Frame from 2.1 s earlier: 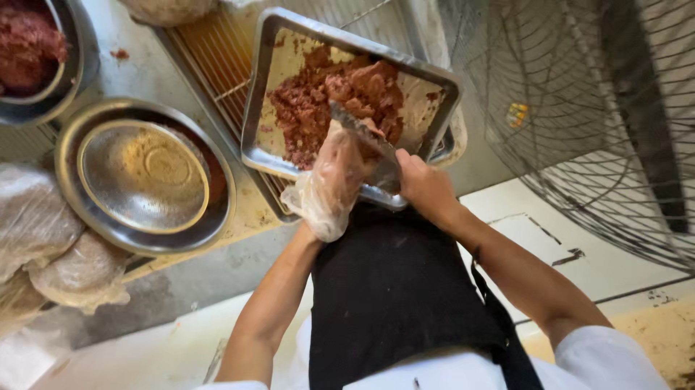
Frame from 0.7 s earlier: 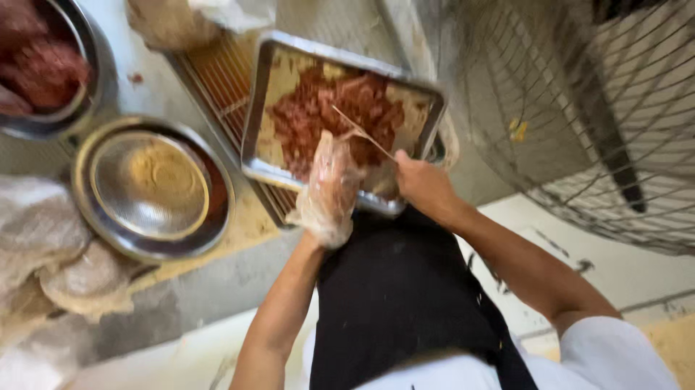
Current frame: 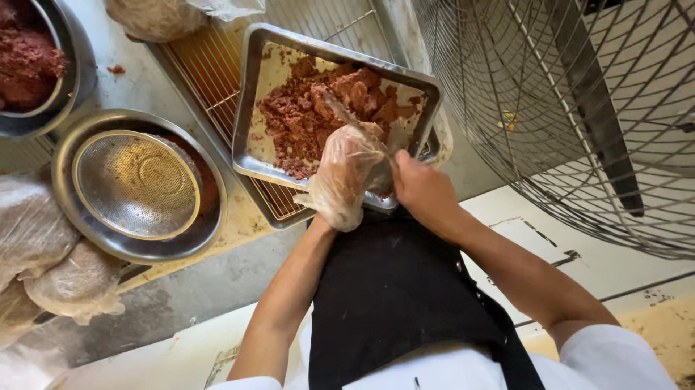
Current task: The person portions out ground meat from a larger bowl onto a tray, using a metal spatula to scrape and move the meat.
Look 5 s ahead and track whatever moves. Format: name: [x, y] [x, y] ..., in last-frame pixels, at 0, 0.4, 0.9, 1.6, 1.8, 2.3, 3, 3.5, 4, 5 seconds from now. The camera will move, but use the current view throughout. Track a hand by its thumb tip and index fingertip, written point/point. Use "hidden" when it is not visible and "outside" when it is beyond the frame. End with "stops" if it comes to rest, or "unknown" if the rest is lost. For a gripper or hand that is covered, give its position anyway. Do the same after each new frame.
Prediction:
steel cleaver: [362, 127] [372, 127] [376, 125] [319, 139] [321, 137] [353, 125] [333, 124] [349, 133] [342, 142] [377, 109]
smooth pink piece of meat: [364, 139] [356, 145] [330, 146] [317, 156] [321, 156] [319, 150] [324, 151] [326, 157] [323, 158] [166, 185]
left hand: [374, 154]/[369, 135] [370, 156]/[363, 136] [338, 161]/[338, 155] [327, 174]/[330, 163] [333, 173]/[325, 159] [321, 177]/[309, 161] [330, 186]/[319, 168] [331, 191]/[318, 174] [326, 173]/[309, 164] [156, 208]/[134, 205]
right hand: [397, 166]/[403, 166] [393, 161]/[400, 163] [394, 166]/[401, 169] [359, 168]/[361, 165] [363, 168]/[365, 166] [376, 166]/[383, 167] [366, 163]/[371, 159] [372, 163]/[379, 163] [369, 166]/[374, 161] [395, 140]/[398, 137]

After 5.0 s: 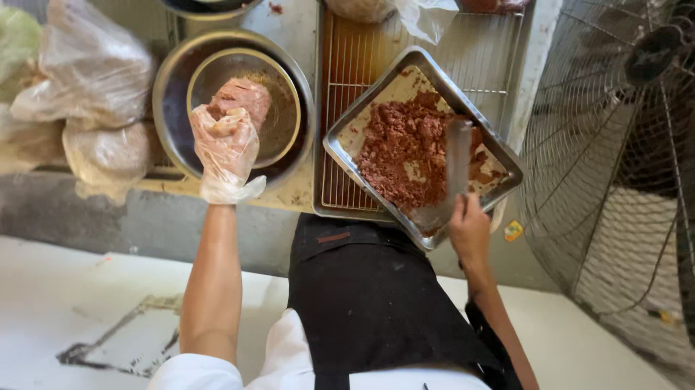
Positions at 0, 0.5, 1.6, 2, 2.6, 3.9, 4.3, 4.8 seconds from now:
steel cleaver: [458, 163] [466, 153] [426, 137] [424, 133] [300, 36] outside outside outside
smooth pink piece of meat: [241, 103] [230, 85] stops
left hand: [247, 117]/[231, 102] [203, 94]/[191, 73] outside stops
right hand: [457, 195]/[458, 194] [462, 183]/[465, 190] [411, 169]/[411, 178] [410, 164]/[410, 175] [310, 83]/[303, 92] outside outside outside

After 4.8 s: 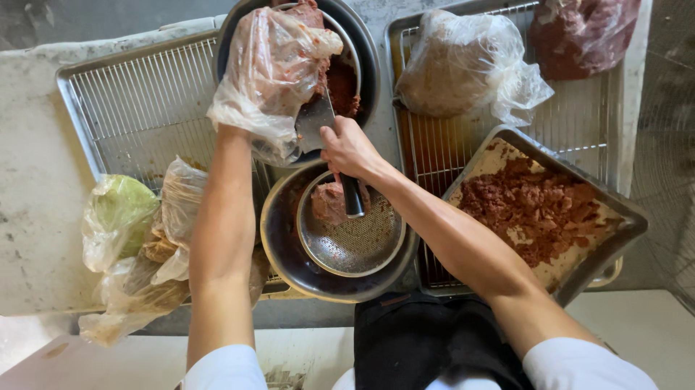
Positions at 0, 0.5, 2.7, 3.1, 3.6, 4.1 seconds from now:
steel cleaver: [315, 117] [312, 135] [484, 214] [509, 222] [545, 256] [547, 266]
meat chunk coated in red mince: [295, 41] [297, 51] hidden [447, 181] [492, 240] [518, 252]
left hand: [316, 66]/[309, 18] [317, 90]/[304, 34] unknown
right hand: [322, 125]/[325, 138] [318, 149]/[325, 160] [494, 257]/[489, 244] [510, 268]/[506, 256] [557, 293]/[562, 285] [563, 331]/[571, 322]

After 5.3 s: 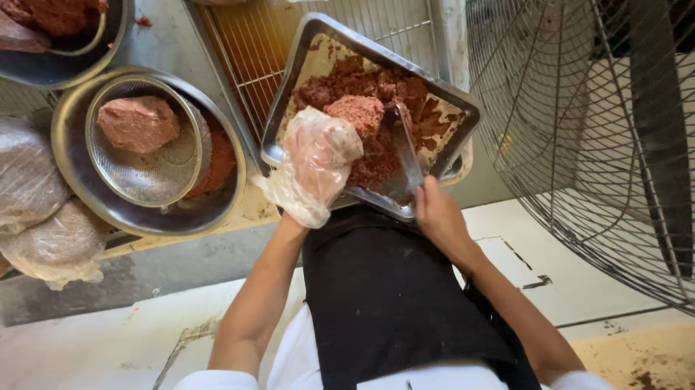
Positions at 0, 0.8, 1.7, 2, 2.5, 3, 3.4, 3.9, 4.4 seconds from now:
steel cleaver: [405, 149] [379, 127] [366, 126] [377, 142] [421, 146] [407, 139] [412, 142] [415, 151] [422, 150]
meat chunk coated in red mince: [352, 119] [340, 119] [349, 118] [348, 136] [373, 128] [361, 112] [378, 133] [372, 126] [379, 126]
left hand: [349, 153]/[335, 124] [354, 153]/[354, 151] [364, 159]/[367, 138] [359, 159]/[364, 140] [408, 163]/[419, 146] [361, 158]/[369, 137] [350, 209]/[317, 123] [359, 119]/[330, 79] [369, 137]/[351, 101]
right hand: [415, 188]/[421, 190] [393, 181]/[400, 176] [367, 178]/[378, 166] [381, 181]/[387, 177] [417, 184]/[421, 182] [410, 183]/[419, 178] [411, 186]/[415, 186] [414, 193]/[416, 195] [414, 192]/[414, 193]

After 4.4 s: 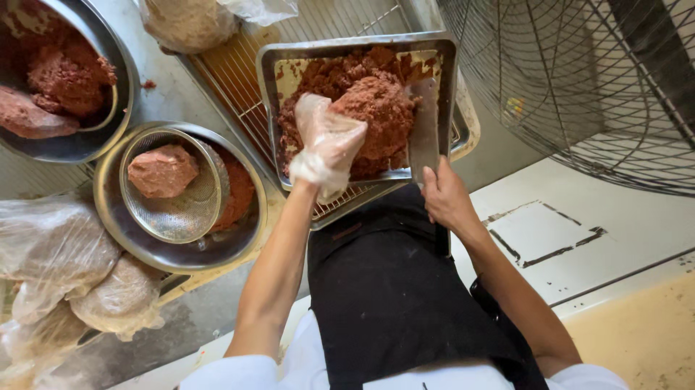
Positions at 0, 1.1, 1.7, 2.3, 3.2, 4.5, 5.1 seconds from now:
steel cleaver: [425, 125] [377, 124] [338, 122] [306, 115] [329, 114] [318, 116] [327, 126]
meat chunk coated in red mince: [372, 110] [373, 102] [308, 127] [288, 118] [293, 134] [290, 144] [290, 144]
left hand: [365, 123]/[339, 93] [371, 141]/[353, 128] [302, 122]/[285, 116] [300, 128]/[278, 121] [292, 127]/[275, 122] [292, 127]/[281, 127] [290, 124]/[282, 128]
right hand: [426, 169]/[427, 170] [391, 166]/[393, 160] [345, 161]/[347, 158] [336, 156]/[339, 142] [351, 151]/[357, 145] [348, 152]/[351, 133] [360, 154]/[361, 141]

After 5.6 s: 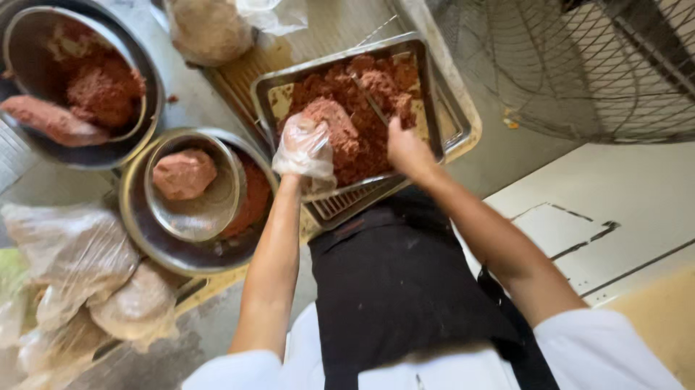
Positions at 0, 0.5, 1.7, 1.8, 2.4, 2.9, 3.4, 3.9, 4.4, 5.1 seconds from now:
steel cleaver: [371, 100] [372, 128] [385, 111] [385, 111] [385, 111] [392, 121] [385, 108] [376, 87] [367, 90] [361, 100]
meat chunk coated in red mince: [329, 125] [332, 115] [354, 100] [354, 100] [354, 100] [354, 102] [358, 88] [372, 74] [367, 84] [368, 98]
left hand: [320, 115]/[315, 122] [328, 122]/[328, 129] [314, 102]/[332, 105] [315, 102]/[333, 110] [292, 103]/[286, 99] [336, 123]/[319, 80] [335, 127]/[305, 94] [347, 130]/[320, 102] [345, 134]/[323, 112] [343, 136]/[328, 121]
right hand: [395, 134]/[398, 124] [389, 170]/[396, 167] [333, 188]/[331, 181] [322, 212]/[316, 213] [358, 176]/[359, 165] [408, 162]/[413, 156] [397, 152]/[400, 148] [385, 143]/[390, 133] [375, 140]/[381, 134] [381, 141]/[381, 132]

